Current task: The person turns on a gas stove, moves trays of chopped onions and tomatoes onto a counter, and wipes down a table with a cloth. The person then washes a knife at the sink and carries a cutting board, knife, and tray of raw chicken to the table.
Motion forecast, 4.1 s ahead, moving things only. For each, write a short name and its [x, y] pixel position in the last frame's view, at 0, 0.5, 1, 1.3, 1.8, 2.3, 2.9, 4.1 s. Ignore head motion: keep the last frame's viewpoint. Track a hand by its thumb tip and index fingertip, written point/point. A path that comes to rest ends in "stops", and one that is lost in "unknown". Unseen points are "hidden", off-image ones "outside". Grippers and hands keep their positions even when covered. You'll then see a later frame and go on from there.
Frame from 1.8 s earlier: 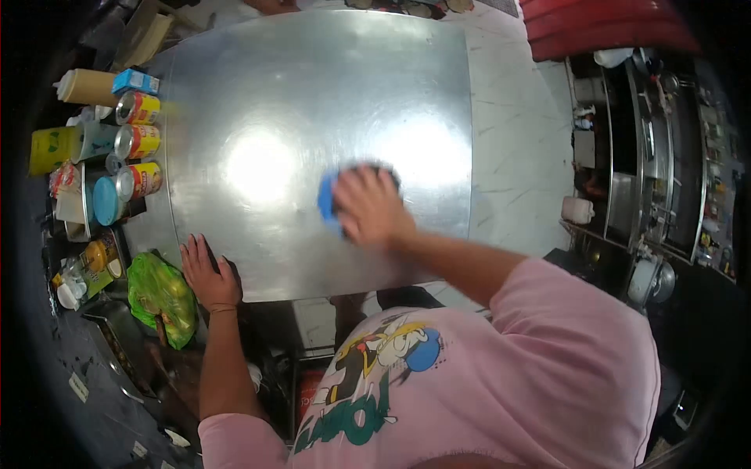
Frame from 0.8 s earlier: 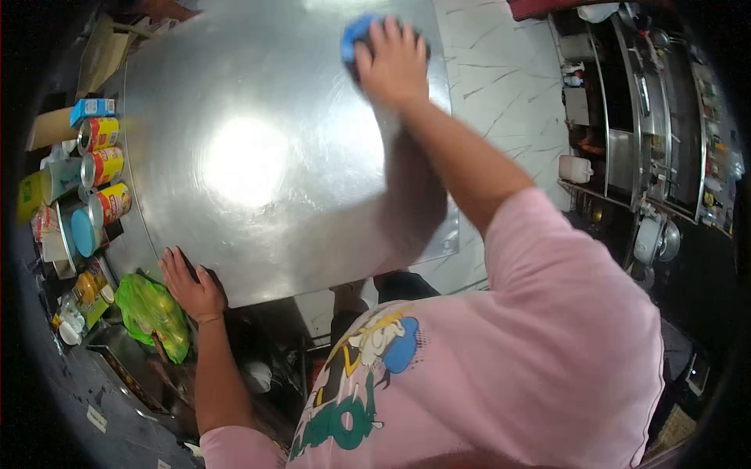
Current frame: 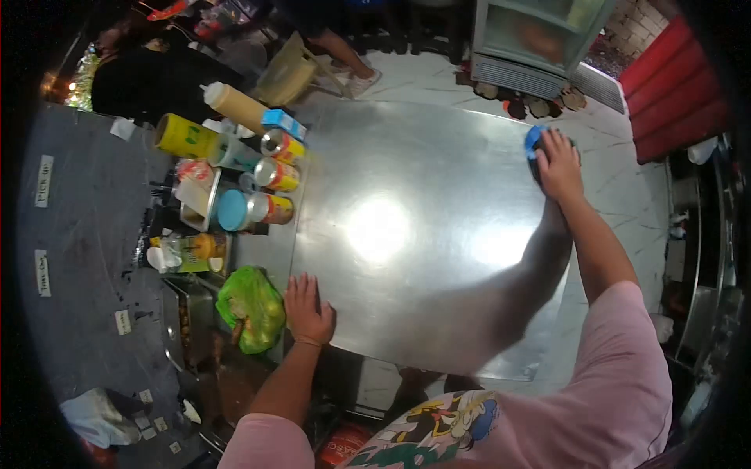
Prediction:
blue and black cloth: [542, 148] [566, 187] [529, 367] [516, 366] [535, 272] [543, 112] [479, 269] [236, 436]
left hand: [324, 301]/[311, 274] [323, 303]/[310, 278] [324, 305]/[311, 281] [327, 307]/[317, 281] [327, 302]/[315, 276] [321, 302]/[311, 277] [307, 351]/[293, 333] outside
right hand: [541, 150]/[547, 129] [570, 180]/[577, 188] [537, 367]/[539, 374] [525, 377]/[533, 371] [543, 289]/[543, 266] [545, 123]/[541, 115] [487, 281]/[478, 253] [236, 436]/[234, 431]

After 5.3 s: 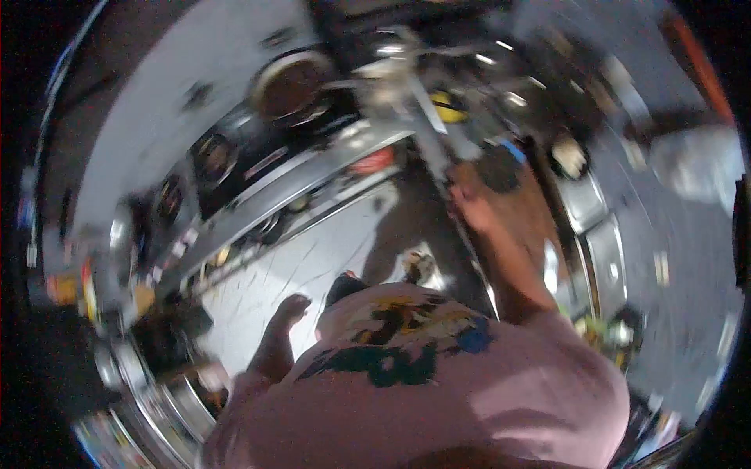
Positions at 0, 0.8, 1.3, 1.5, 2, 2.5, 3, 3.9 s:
left hand: [310, 298]/[309, 298] [256, 357]/[258, 360] [263, 349]/[261, 342] [253, 338]/[253, 333] [293, 380]/[304, 386] [280, 418]/[275, 415] [210, 416]/[214, 415] [228, 442]/[232, 439]
right hand: [451, 194]/[449, 197] [369, 252]/[367, 245] [377, 260]/[379, 262] [379, 242]/[383, 240] [296, 244]/[302, 240] [208, 297]/[208, 297] [195, 297]/[197, 293] [138, 391]/[140, 389]

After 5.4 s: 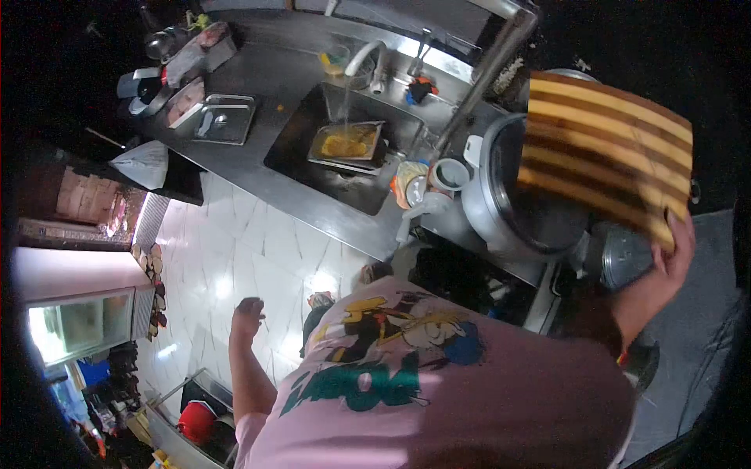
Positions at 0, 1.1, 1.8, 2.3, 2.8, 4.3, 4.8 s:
striped wooden cutting board: [606, 152] [172, 314] [189, 367] [185, 363] [185, 363] [196, 351] [185, 325]
white-handled knife: [329, 6] [329, 6] [329, 6] [334, 10] [308, 14] [357, 103] [354, 104]
left hand: [258, 300]/[259, 297] [165, 336]/[163, 331] [183, 375]/[181, 377] [179, 378]/[176, 385] [179, 380]/[176, 380] [191, 372]/[188, 374] [172, 348]/[173, 352]
right hand: [668, 205]/[662, 187] [179, 260]/[178, 245] [316, 4]/[325, 13] outside outside [363, 73]/[364, 76] [371, 72]/[369, 74]

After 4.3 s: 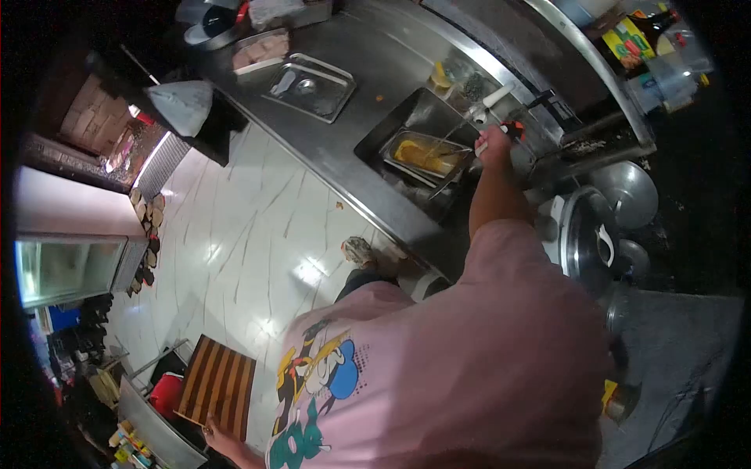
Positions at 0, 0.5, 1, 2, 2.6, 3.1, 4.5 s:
striped wooden cutting board: [217, 387] [211, 363] [214, 333] [221, 344] [219, 341] [219, 336] [235, 355]
white-handled knife: [467, 150] [448, 139] [444, 132] [449, 135] [462, 125] [452, 139] [461, 63]
left hand: [214, 415]/[207, 412] [201, 398]/[197, 397] [193, 364]/[195, 363] [205, 378]/[203, 374] [199, 371]/[202, 368] [198, 366]/[199, 367] [223, 377]/[224, 377]
right hand: [487, 122]/[487, 125] [478, 113]/[474, 113] [484, 117]/[475, 120] [480, 109]/[479, 115] [500, 112]/[499, 105] [482, 111]/[478, 114] [443, 41]/[440, 49]

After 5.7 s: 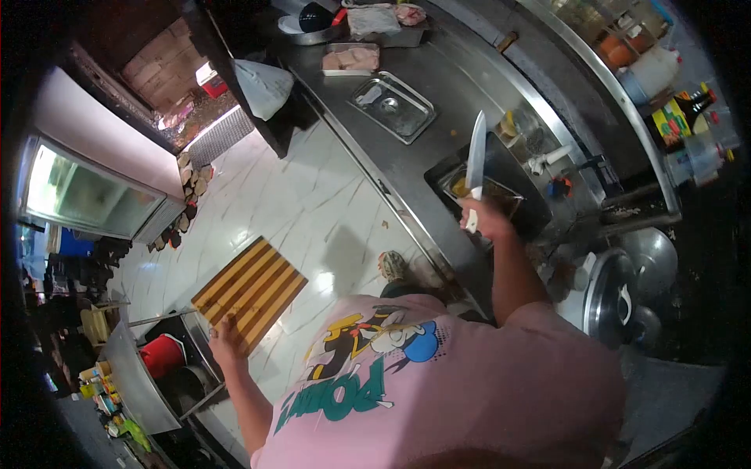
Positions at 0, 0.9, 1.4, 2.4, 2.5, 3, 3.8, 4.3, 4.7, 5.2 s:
striped wooden cutting board: [250, 293] [304, 156] [218, 177] [208, 149] [209, 150] [203, 168] [318, 169] [385, 137] [394, 126] [391, 131]
white-handled knife: [475, 170] [274, 173] [205, 211] [195, 186] [196, 186] [192, 204] [293, 188] [370, 154] [379, 138] [378, 139]
metal tray of raw chicken: [351, 59] [351, 59] [351, 59] [348, 57] [347, 57] [363, 73] [473, 175] [494, 175] [487, 164] [506, 154]
steel pan lid: [392, 107] [392, 107] [392, 107] [392, 107] [392, 107] [392, 107] [392, 107] [390, 93] [391, 85] [393, 83]
left hand: [225, 316]/[226, 313] [274, 176]/[273, 176] [193, 205]/[194, 203] [180, 179]/[181, 187] [179, 180]/[181, 186] [178, 198]/[179, 200] [281, 174]/[284, 172] [362, 144]/[357, 147] [378, 130]/[367, 148] [502, 161]/[502, 131]
right hand: [463, 200]/[467, 204] [302, 183]/[301, 170] [301, 119]/[312, 120] [370, 53]/[369, 53] [369, 50]/[368, 50] [394, 81]/[391, 79] [507, 202]/[500, 198] [524, 198]/[519, 194] [522, 181]/[518, 179] [526, 182]/[520, 180]

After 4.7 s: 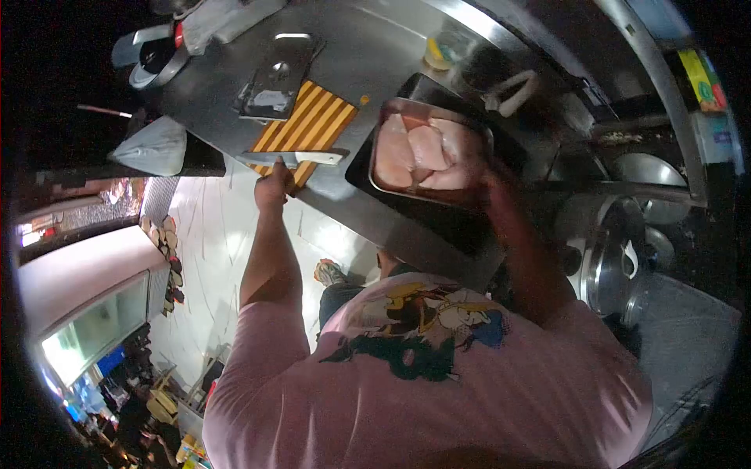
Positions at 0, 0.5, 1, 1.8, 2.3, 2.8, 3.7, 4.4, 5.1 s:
striped wooden cutting board: [303, 132] [301, 141] [301, 141] [301, 141] [301, 141] [301, 141] [301, 141] [288, 164] [261, 265]
white-handled knife: [291, 157] [291, 158] [291, 158] [291, 158] [291, 158] [291, 158] [291, 158] [282, 185] [264, 288]
metal tray of raw chicken: [429, 154] [453, 143] [469, 158] [488, 149] [479, 151] [456, 165] [437, 157] [443, 165] [407, 157]
left hand: [283, 155]/[284, 175] [445, 168]/[434, 119] [476, 187]/[480, 146] [503, 185]/[493, 128] [497, 185]/[484, 128] [474, 182]/[467, 137] [258, 182]/[265, 182] [258, 189]/[256, 185] [246, 298]/[242, 292]
right hand: [483, 165]/[478, 155] [489, 166]/[480, 158] [492, 165]/[498, 161] [501, 165]/[525, 181] [494, 165]/[521, 181] [498, 194]/[503, 180] [478, 185]/[477, 175] [479, 193]/[479, 181] [450, 181]/[446, 154]

